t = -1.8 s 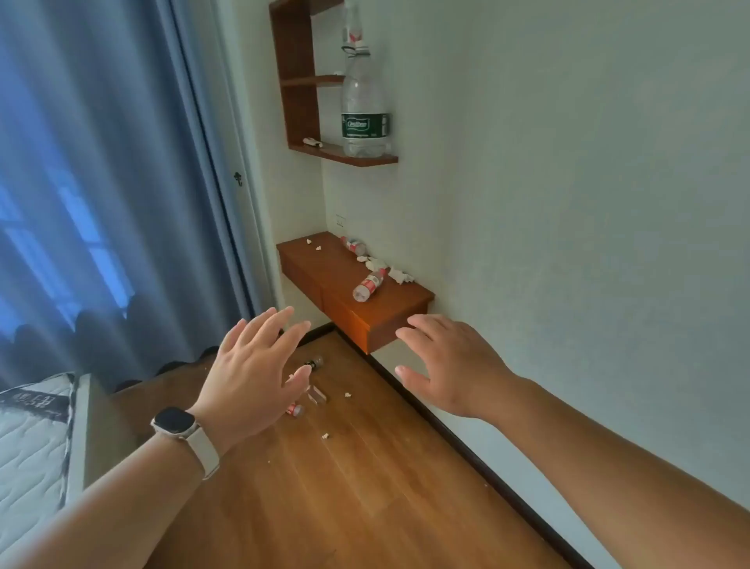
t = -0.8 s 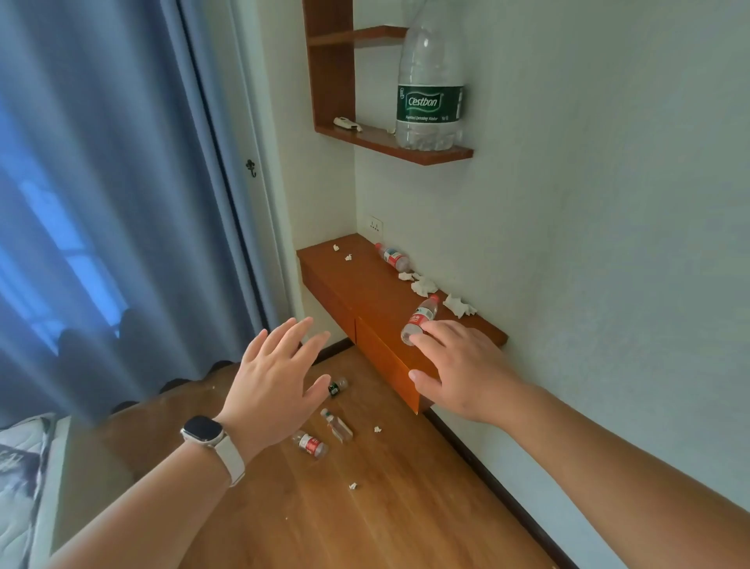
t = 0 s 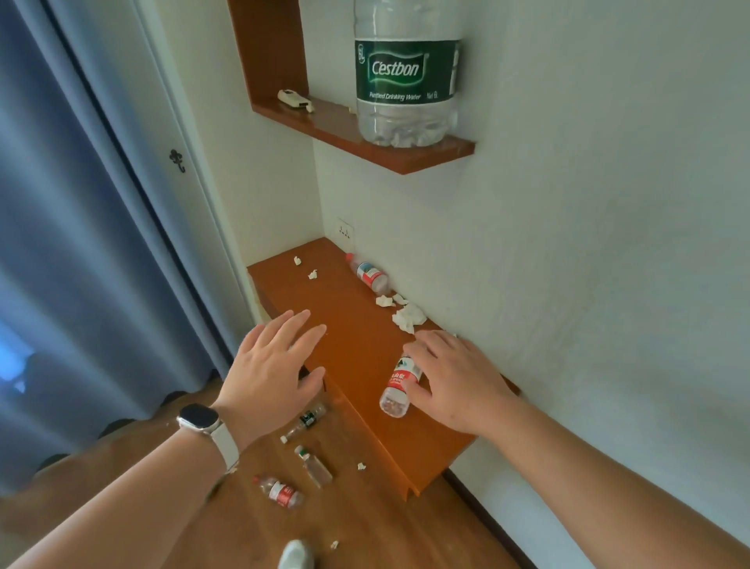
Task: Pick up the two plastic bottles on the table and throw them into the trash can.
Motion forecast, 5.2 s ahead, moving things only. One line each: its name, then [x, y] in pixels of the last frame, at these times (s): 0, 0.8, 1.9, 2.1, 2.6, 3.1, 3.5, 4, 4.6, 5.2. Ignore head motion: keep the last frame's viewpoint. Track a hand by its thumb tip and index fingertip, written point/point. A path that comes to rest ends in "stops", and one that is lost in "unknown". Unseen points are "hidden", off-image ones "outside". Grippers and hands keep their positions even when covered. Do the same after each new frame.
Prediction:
red-capped plastic bottle with landscape label: [369, 275] [369, 275] [369, 275] [368, 271] [364, 271] [360, 288] [386, 325] [472, 515] hidden hidden
red-capped plastic bottle with red and white label: [402, 384] [402, 384] [406, 375] [406, 377] [395, 351] [382, 331] [404, 380] outside hidden hidden
left hand: [324, 364]/[324, 325] [323, 288]/[328, 270] [372, 268]/[368, 279] [382, 264]/[374, 277] [370, 270]/[365, 277] [350, 291]/[356, 290] [369, 328]/[381, 325] [437, 521]/[466, 513] unknown
right hand: [400, 377]/[404, 343] [363, 311]/[379, 301] [394, 362]/[419, 368] [394, 364]/[417, 371] [384, 340]/[406, 345] [374, 321]/[397, 326] [398, 364]/[423, 376] outside unknown

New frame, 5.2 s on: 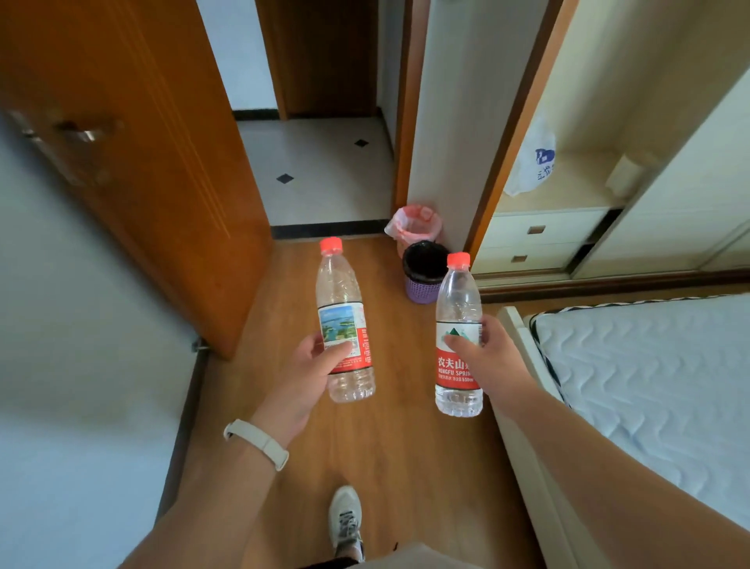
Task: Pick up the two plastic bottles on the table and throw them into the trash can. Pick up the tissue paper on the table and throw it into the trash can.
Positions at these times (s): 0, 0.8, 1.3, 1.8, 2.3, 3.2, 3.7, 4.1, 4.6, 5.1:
red-capped plastic bottle with landscape label: [343, 323] [353, 202] [384, 144] [378, 127] [376, 114] [408, 130] [421, 155] [421, 189] [421, 189] hidden
red-capped plastic bottle with red and white label: [458, 338] [431, 217] [452, 165] [437, 137] [420, 114] [431, 138] [434, 153] [425, 177] [425, 177] hidden
left hand: [354, 343]/[346, 332] [357, 213]/[352, 207] [392, 145]/[385, 147] [380, 129]/[378, 126] [372, 115]/[374, 111] [406, 128]/[409, 123] [416, 148]/[420, 148] [410, 177]/[414, 179] [410, 146]/[419, 147] [422, 113]/[436, 117]
right hand: [446, 333]/[463, 319] [421, 210]/[437, 208] [444, 158]/[457, 158] [429, 132]/[442, 133] [413, 110]/[427, 112] [424, 132]/[438, 138] [425, 147]/[440, 155] [424, 180]/[436, 187] [423, 149]/[432, 157] [426, 110]/[437, 121]

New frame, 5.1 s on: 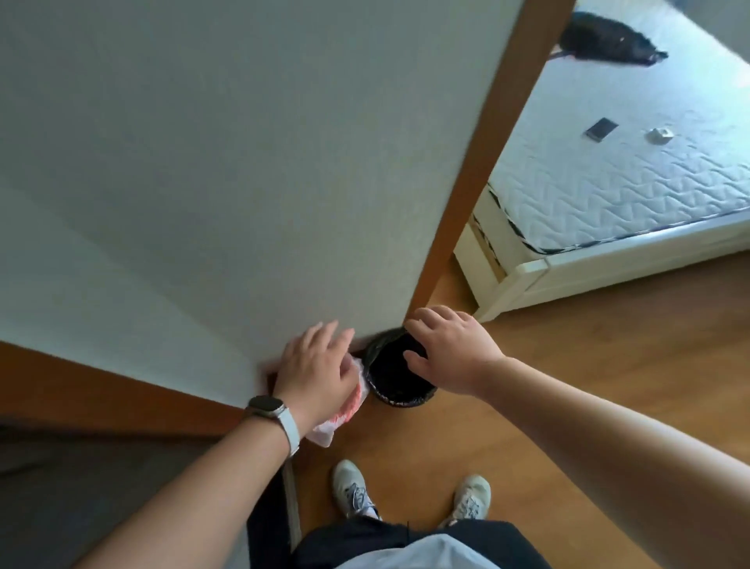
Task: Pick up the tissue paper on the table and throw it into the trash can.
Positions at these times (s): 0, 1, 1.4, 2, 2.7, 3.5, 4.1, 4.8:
left hand: [356, 363]/[349, 331] outside outside outside outside outside outside outside
right hand: [403, 349]/[407, 327] outside outside outside outside outside outside outside

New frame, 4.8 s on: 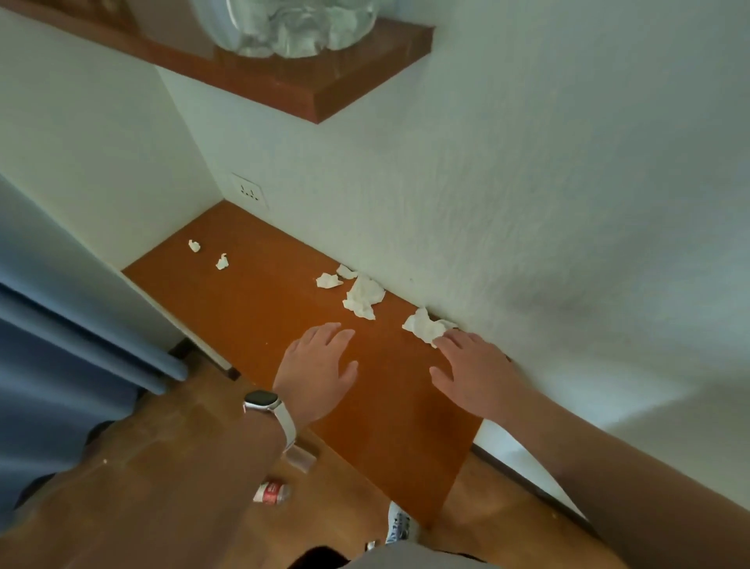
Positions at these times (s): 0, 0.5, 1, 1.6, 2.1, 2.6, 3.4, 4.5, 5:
large crumpled white tissue: [363, 296] [363, 296] [373, 299] [384, 312] [406, 324] [480, 383] outside hidden hidden
crumpled white tissue: [427, 326] [427, 326] [414, 320] [424, 346] [450, 357] [540, 446] hidden hidden hidden
left hand: [359, 355]/[353, 322] [367, 305]/[362, 285] [367, 308]/[373, 288] [381, 311]/[379, 307] [405, 322]/[406, 320] [480, 382]/[481, 385] outside unknown
right hand: [429, 360]/[434, 333] [432, 337]/[436, 313] [418, 335]/[418, 313] [426, 346]/[430, 340] [438, 352]/[444, 350] [525, 442]/[532, 438] unknown

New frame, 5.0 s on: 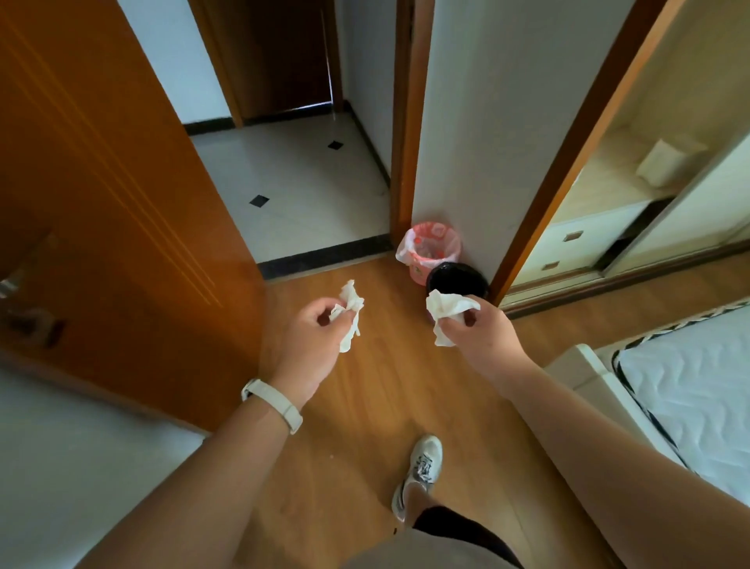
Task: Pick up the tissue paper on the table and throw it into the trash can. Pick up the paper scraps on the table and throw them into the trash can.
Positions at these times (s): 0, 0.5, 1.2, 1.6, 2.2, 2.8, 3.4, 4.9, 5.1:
large crumpled white tissue: [348, 313] [413, 221] [459, 198] [452, 196] [456, 250] [451, 272] [451, 272] hidden hidden
crumpled white tissue: [448, 310] [481, 237] [516, 211] [500, 206] [472, 262] [459, 278] [459, 278] hidden hidden
left hand: [352, 307]/[349, 303] [425, 207]/[422, 205] [465, 182]/[459, 188] [457, 179]/[456, 183] [457, 239]/[455, 239] [449, 256]/[452, 251] [460, 200]/[468, 193] [575, 508]/[658, 549] outside
right hand: [439, 311]/[452, 297] [483, 227]/[489, 221] [514, 199]/[514, 197] [495, 191]/[496, 191] [474, 251]/[477, 251] [465, 268]/[472, 265] [470, 213]/[482, 214] outside outside

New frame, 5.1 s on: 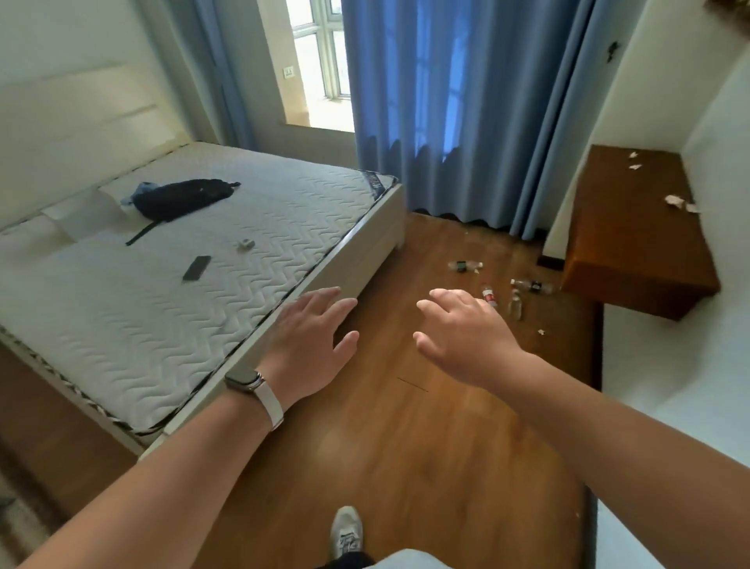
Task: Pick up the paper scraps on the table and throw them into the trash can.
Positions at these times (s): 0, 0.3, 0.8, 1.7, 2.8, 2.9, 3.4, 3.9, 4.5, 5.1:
flat white paper scrap: [691, 208] [691, 208] [691, 208] [691, 208] [691, 208] [691, 208] [691, 208] [691, 208] [695, 204] [671, 203]
left hand: [355, 332]/[353, 298] [407, 277]/[408, 251] [412, 204]/[416, 187] [537, 147]/[541, 136] [567, 118]/[577, 114] [570, 120]/[580, 116] [598, 134]/[610, 130] [652, 167]/[664, 168] [662, 200]/[676, 201] [657, 188]/[667, 190]
right hand: [416, 334]/[423, 304] [456, 285]/[466, 265] [446, 206]/[459, 195] [571, 149]/[578, 145] [592, 129]/[607, 129] [596, 129]/[610, 129] [621, 144]/[637, 147] [677, 184]/[691, 187] [683, 203]/[695, 201] [672, 197]/[673, 199]

